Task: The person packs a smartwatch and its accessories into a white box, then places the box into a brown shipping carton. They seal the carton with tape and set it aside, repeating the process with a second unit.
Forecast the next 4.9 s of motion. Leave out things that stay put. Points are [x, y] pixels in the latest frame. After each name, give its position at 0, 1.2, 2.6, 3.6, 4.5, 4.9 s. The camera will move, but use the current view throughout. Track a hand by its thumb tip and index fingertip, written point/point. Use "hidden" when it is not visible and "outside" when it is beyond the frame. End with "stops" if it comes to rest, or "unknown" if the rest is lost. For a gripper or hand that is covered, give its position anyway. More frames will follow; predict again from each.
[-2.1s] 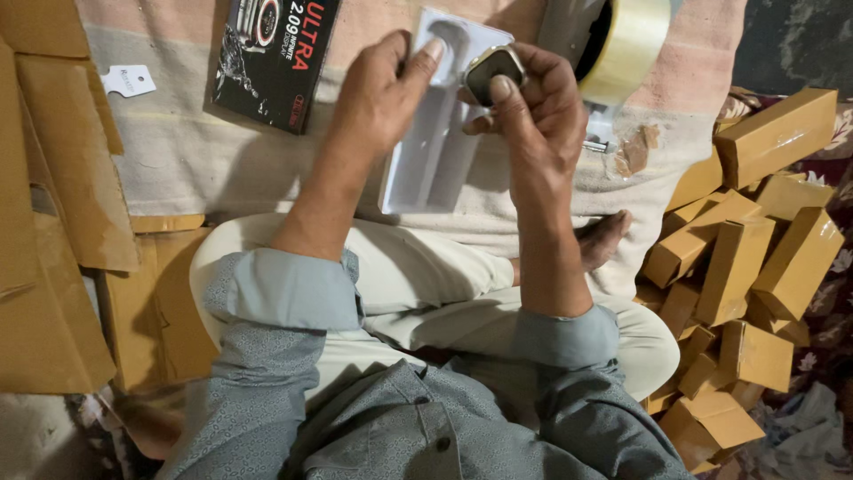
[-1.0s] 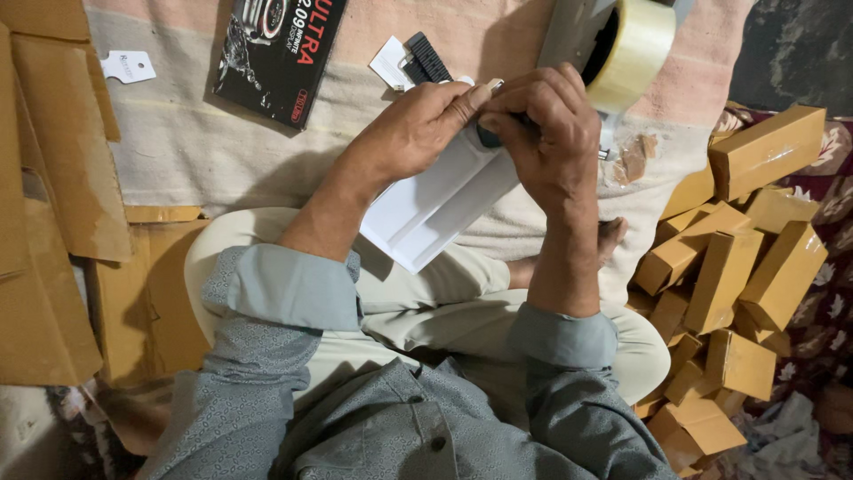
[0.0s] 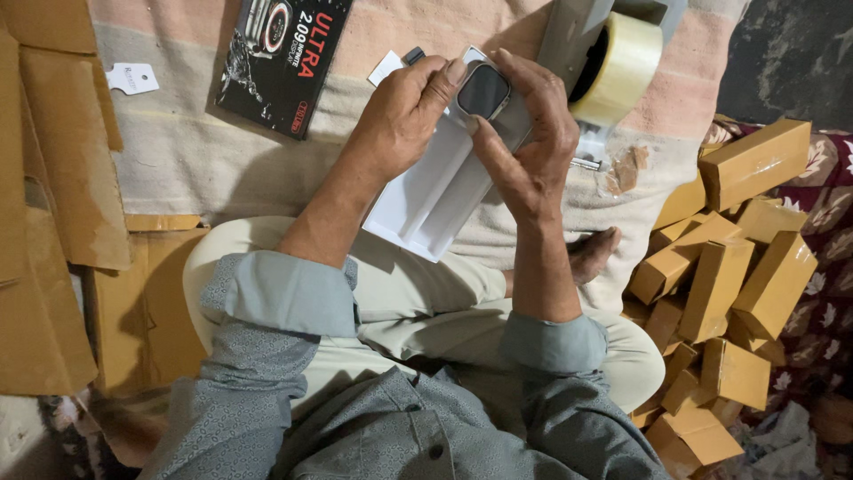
white box tray: [444, 160] [458, 159] [350, 69] [422, 86] [344, 69] [345, 73]
smartwatch body: [482, 91] [488, 93] hidden [397, 19] hidden hidden
white charging cable: hidden hidden [456, 105] [431, 116] [323, 77] [323, 79]
long black watch strap: [414, 56] [414, 56] [414, 56] hidden [436, 95] [463, 86]
left hand: [458, 66]/[450, 107] [472, 103]/[472, 107] [249, 3]/[239, 17] [402, 31]/[391, 22] [250, 16]/[248, 16] [249, 15]/[245, 20]
right hand: [472, 123]/[505, 58] [522, 88]/[523, 72] [435, 136]/[435, 101] [410, 172]/[418, 151] [445, 124]/[457, 102] [456, 118]/[484, 95]

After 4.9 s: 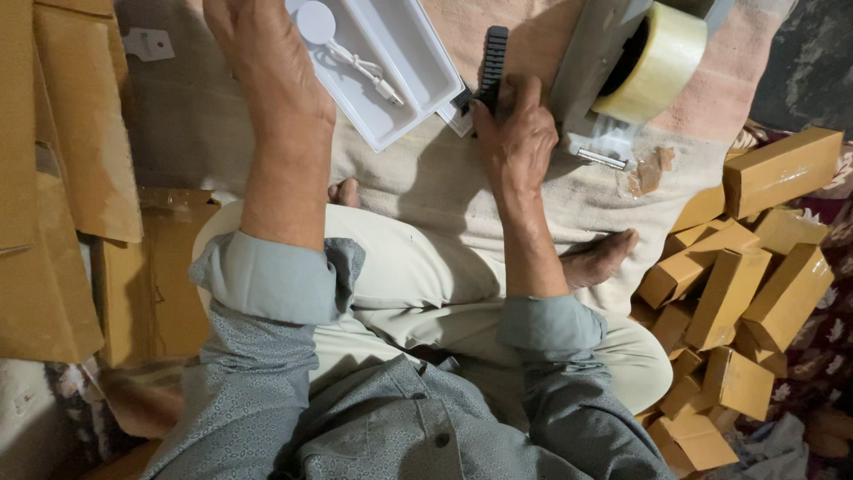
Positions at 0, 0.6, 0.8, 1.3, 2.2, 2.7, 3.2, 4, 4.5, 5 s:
white box tray: [367, 47] [370, 51] [365, 46] [362, 39] [375, 46] [436, 70] [406, 59] [363, 44] [380, 51] [426, 76]
white charging cable: [343, 52] [349, 58] [342, 54] [337, 47] [354, 64] [419, 121] [393, 99] [354, 66] [367, 79] [407, 124]
long black watch strap: [492, 69] [504, 70] [539, 68] [460, 59] [514, 66] [460, 91] [431, 69] [393, 38] [407, 51] [449, 87]
black watch strap with buckle: [462, 99] [462, 99] [462, 99] [462, 99] [462, 99] [462, 99] [462, 99] [505, 61] [510, 92] [469, 110]
left hand: outside outside outside outside outside [416, 4]/[407, 8] unknown
right hand: [478, 104]/[509, 81] [503, 101]/[541, 50] [540, 72]/[543, 66] [486, 91]/[478, 40] [517, 84]/[520, 83] [474, 107]/[486, 100] [472, 88]/[480, 76] [517, 88]/[528, 61] [527, 75]/[531, 55] [479, 92]/[514, 59]

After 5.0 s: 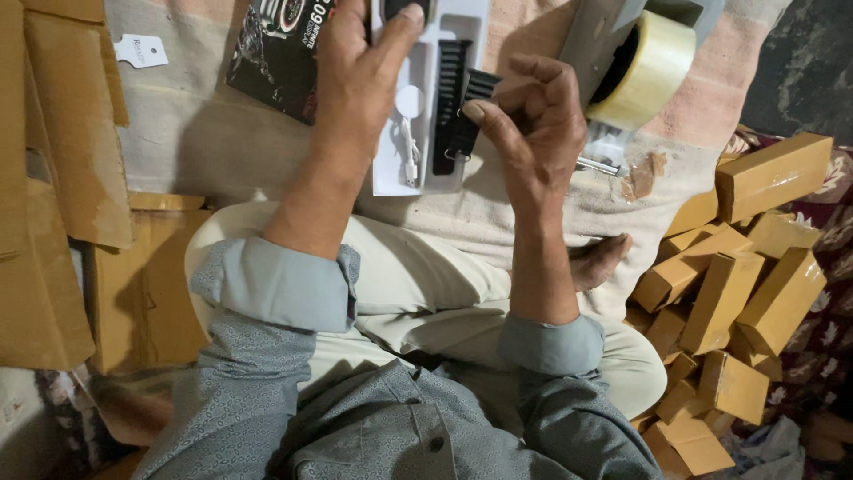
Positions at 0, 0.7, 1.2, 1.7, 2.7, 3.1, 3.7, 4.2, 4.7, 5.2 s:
white box tray: [426, 83] [442, 89] [371, 51] [356, 51] [368, 55] [363, 51] [361, 52] [362, 55] [423, 82] [440, 91]
smartwatch body: [404, 9] [424, 16] hidden hidden hidden hidden hidden hidden [387, 9] [417, 11]
white charging cable: [408, 129] [419, 135] [357, 63] [346, 65] [362, 68] [355, 68] [355, 72] [357, 71] [410, 105] [421, 129]
long black watch strap: [449, 93] [460, 119] [393, 34] [383, 37] [398, 41] [391, 38] [389, 40] [391, 43] [446, 49] [473, 77]
black watch strap with buckle: [469, 115] [462, 109] [391, 28] [379, 30] [395, 34] [388, 31] [386, 33] [388, 33] [430, 59] [473, 85]
white paper leaflet: hidden hidden [454, 113] [455, 101] [429, 134] [464, 107] [447, 127] [474, 88] [442, 124] [443, 119]
left hand: [414, 9]/[414, 11] [426, 24]/[425, 19] outside outside outside outside outside/[273, 5] outside/[280, 5] [392, 17]/[395, 12] [425, 33]/[426, 29]
right hand: [478, 99]/[513, 67] [484, 97]/[494, 116] [446, 129]/[469, 107] [466, 146]/[479, 120] [428, 135]/[439, 99] [475, 113]/[516, 83] [471, 122]/[461, 93] [505, 94]/[500, 104] [459, 124]/[466, 123] [465, 109]/[484, 105]

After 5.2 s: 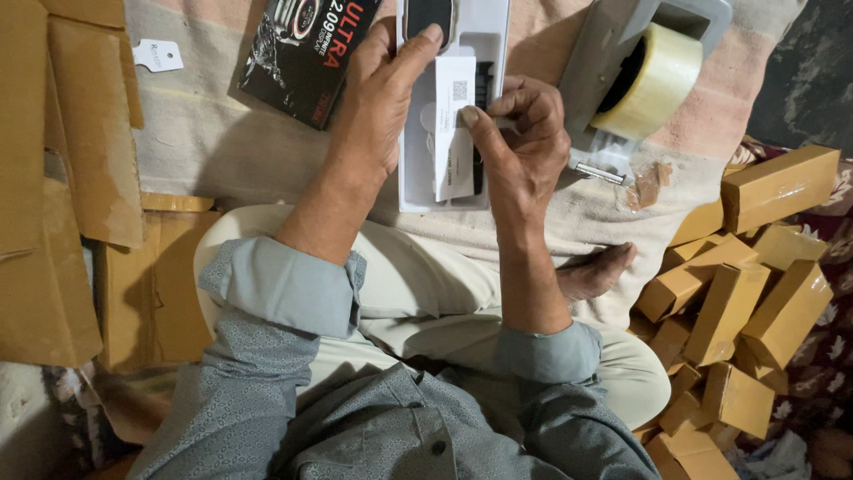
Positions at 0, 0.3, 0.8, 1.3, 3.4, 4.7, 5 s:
white box tray: [449, 96] [464, 92] [472, 98] [510, 100] [560, 98] [519, 114] [511, 144]
smartwatch body: [428, 16] [449, 14] [464, 19] [519, 16] [585, 14] [576, 66] hidden
white charging cable: [429, 133] [441, 133] [451, 153] [460, 172] [520, 139] [458, 136] hidden
long black watch strap: [482, 83] [499, 79] [505, 94] [541, 96] [592, 99] [544, 134] hidden
black watch strap with buckle: [482, 91] [499, 86] [503, 99] [539, 101] [589, 104] [540, 138] hidden
white paper leaflet: [454, 127] [467, 125] [466, 132] [495, 130] [551, 129] [492, 140] [460, 165]
black ULTRA printed box lid: [304, 56] [304, 56] [304, 56] [304, 56] hidden [480, 60] [539, 79]
left hand: [436, 38]/[436, 34] [471, 69]/[452, 15] [475, 81]/[459, 29] [503, 81]/[491, 70] unknown
right hand: [474, 114]/[493, 110] [493, 103]/[517, 90] [479, 106]/[492, 94] [514, 101]/[529, 74] [566, 104]/[574, 87] [521, 130]/[525, 110] [497, 144]/[504, 122]

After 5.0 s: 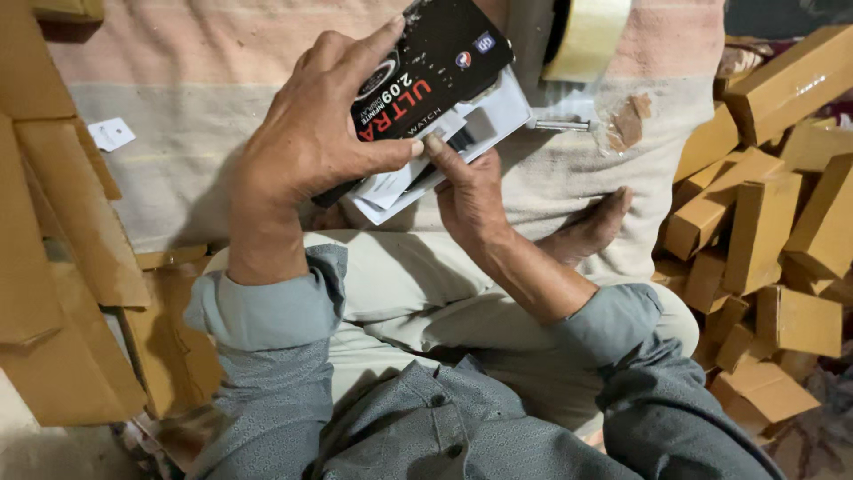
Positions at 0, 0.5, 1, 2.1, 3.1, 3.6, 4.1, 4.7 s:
white box tray: [446, 140] [483, 148] hidden hidden hidden hidden hidden hidden
black ULTRA printed box lid: [416, 80] [460, 110] [451, 98] [434, 95] [413, 126] [388, 97] [392, 103] [392, 103]
brown shipping carton: [23, 233] [23, 233] [23, 233] [23, 233] [23, 233] [23, 233] [23, 233] [0, 209]
left hand: [409, 157]/[384, 23] [448, 178]/[473, 54] [432, 185]/[471, 46] [425, 61]/[378, 66] [378, 28]/[354, 24] [349, 5]/outside [103, 91]/[56, 77] outside
right hand: [431, 144]/[436, 120] [448, 136]/[449, 114] [452, 138]/[435, 116] [437, 120]/[431, 100] [439, 108]/[438, 75] [393, 210]/[411, 215] [380, 210]/[402, 206] [408, 260]/[412, 239]

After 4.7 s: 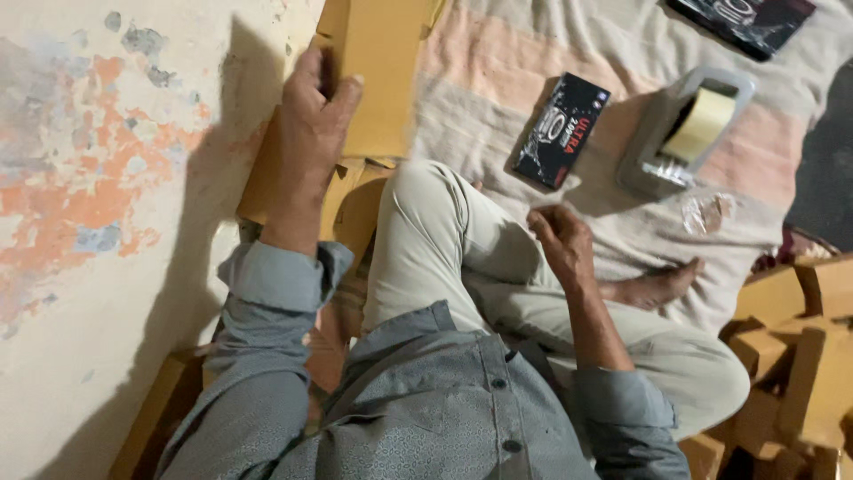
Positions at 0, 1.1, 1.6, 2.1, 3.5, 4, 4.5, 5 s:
black ULTRA printed box lid: [560, 131] [560, 131] [560, 131] [560, 131] [622, 213] [640, 184] [633, 89] [575, 111]
brown shipping carton: [373, 73] [501, 284] [499, 286] [501, 282] [502, 287] [541, 244] [561, 165] [541, 169]
left hand: [352, 78]/[333, 54] [518, 271]/[520, 242] [515, 286]/[530, 272] [507, 250]/[525, 255] [514, 237]/[517, 231] [589, 180]/[569, 183] [579, 75]/[571, 91] [560, 82]/[546, 98]
right hand: [527, 215]/[532, 208] [542, 301]/[566, 263] [574, 257]/[561, 253] [582, 265]/[565, 252] [612, 239]/[629, 213] [708, 176]/[725, 169] [654, 93]/[682, 71] [570, 122]/[588, 111]

